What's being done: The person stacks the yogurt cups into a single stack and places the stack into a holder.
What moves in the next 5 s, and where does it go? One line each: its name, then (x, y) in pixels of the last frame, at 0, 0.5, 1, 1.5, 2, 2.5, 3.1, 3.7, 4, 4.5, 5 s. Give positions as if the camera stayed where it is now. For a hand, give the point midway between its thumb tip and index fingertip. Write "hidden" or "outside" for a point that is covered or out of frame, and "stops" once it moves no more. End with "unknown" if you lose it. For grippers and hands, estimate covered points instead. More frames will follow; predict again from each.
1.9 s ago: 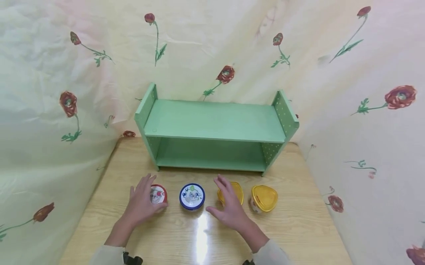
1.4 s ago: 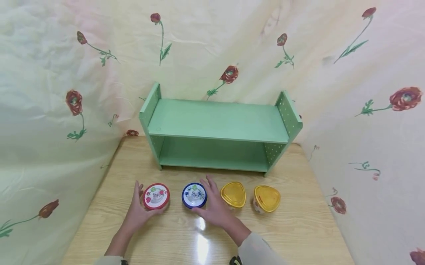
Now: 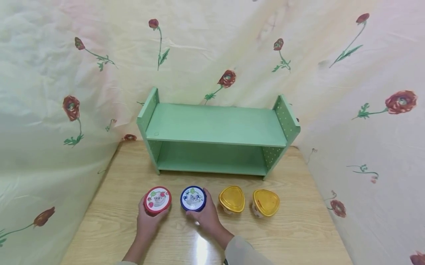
blue-lidded yogurt cup: (193, 201) (193, 201) (193, 199) (187, 195) (176, 189) (160, 193) (158, 194) stops
right hand: (202, 200) (204, 200) (202, 199) (196, 194) (185, 188) (168, 190) (166, 190) (188, 193) (219, 193) (240, 196) (242, 197)

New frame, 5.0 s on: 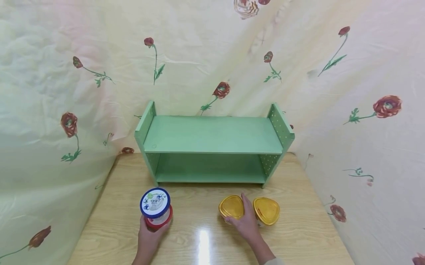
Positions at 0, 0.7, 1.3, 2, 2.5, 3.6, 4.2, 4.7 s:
yellow-lidded yogurt cup with fruit print: (231, 209) (231, 209) (229, 206) (218, 198) (207, 192) (176, 187) (159, 188) (153, 190)
right hand: (241, 205) (240, 205) (236, 202) (225, 193) (213, 186) (181, 179) (163, 179) (157, 181)

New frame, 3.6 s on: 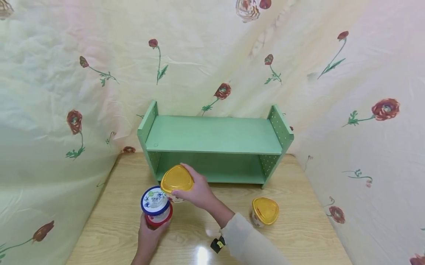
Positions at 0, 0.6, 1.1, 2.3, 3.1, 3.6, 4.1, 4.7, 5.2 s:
yellow-lidded yogurt cup with fruit print: (177, 185) (161, 185) (155, 187) stops
right hand: (182, 177) (165, 177) (159, 179) (165, 177) (241, 185) (283, 203) (278, 209) (272, 210) (269, 209)

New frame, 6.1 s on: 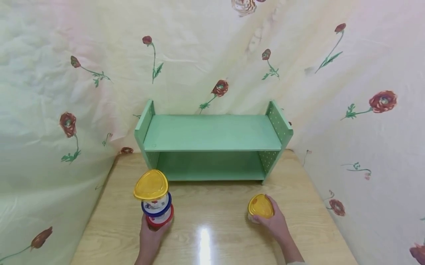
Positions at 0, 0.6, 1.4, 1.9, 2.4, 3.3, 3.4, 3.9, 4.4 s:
yellow-lidded yogurt cup with orange text: (260, 209) (257, 211) (250, 207) (241, 203) (228, 194) (199, 177) (195, 176) (176, 164) (155, 161)
right hand: (267, 205) (265, 206) (257, 203) (248, 197) (235, 188) (206, 170) (202, 168) (183, 156) (161, 153)

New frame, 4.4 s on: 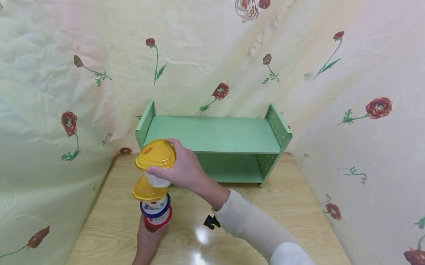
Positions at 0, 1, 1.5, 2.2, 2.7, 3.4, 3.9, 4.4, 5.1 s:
red-lidded yogurt cup: (158, 221) (158, 221) (158, 221) (158, 221) (158, 220) (158, 220) (158, 220) (159, 221) (168, 219)
blue-lidded yogurt cup: (156, 209) (156, 209) (156, 209) (156, 209) (156, 208) (156, 208) (156, 208) (156, 208) (167, 206)
yellow-lidded yogurt cup with fruit print: (152, 192) (152, 194) (151, 194) (152, 194) (152, 193) (152, 193) (153, 193) (153, 192) (165, 191)
yellow-lidded yogurt cup with orange text: (157, 161) (144, 169) (143, 169) (144, 169) (144, 169) (145, 169) (145, 169) (145, 169) (160, 166)
left hand: (164, 215) (163, 214) (162, 215) (163, 217) (164, 216) (165, 215) (164, 215) (164, 216) (174, 214)
right hand: (163, 154) (149, 162) (146, 163) (166, 152) (204, 139) (289, 136) (289, 143) (284, 144) (283, 144)

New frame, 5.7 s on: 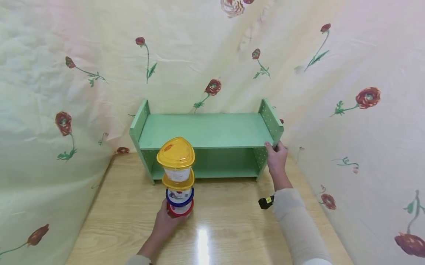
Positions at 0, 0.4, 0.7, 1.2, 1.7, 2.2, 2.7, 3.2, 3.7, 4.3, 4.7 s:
red-lidded yogurt cup: (181, 211) (190, 205) (199, 201) (207, 200) (206, 196) (204, 190) (204, 185) (203, 179) (204, 173) (206, 165) (206, 161)
blue-lidded yogurt cup: (180, 198) (190, 193) (200, 189) (208, 186) (208, 182) (206, 175) (206, 169) (205, 162) (206, 156) (208, 145) (209, 141)
yellow-lidded yogurt cup with fruit print: (179, 183) (191, 179) (201, 173) (209, 168) (209, 164) (209, 157) (208, 148) (209, 141) (210, 132) (211, 120) (212, 113)
yellow-lidded yogurt cup with orange text: (177, 160) (192, 154) (203, 148) (208, 139) (213, 134) (214, 124) (212, 114) (212, 104) (215, 93) (215, 76) (216, 67)
left hand: (186, 205) (195, 198) (205, 194) (214, 194) (213, 190) (212, 184) (211, 179) (211, 172) (211, 167) (213, 157) (214, 153)

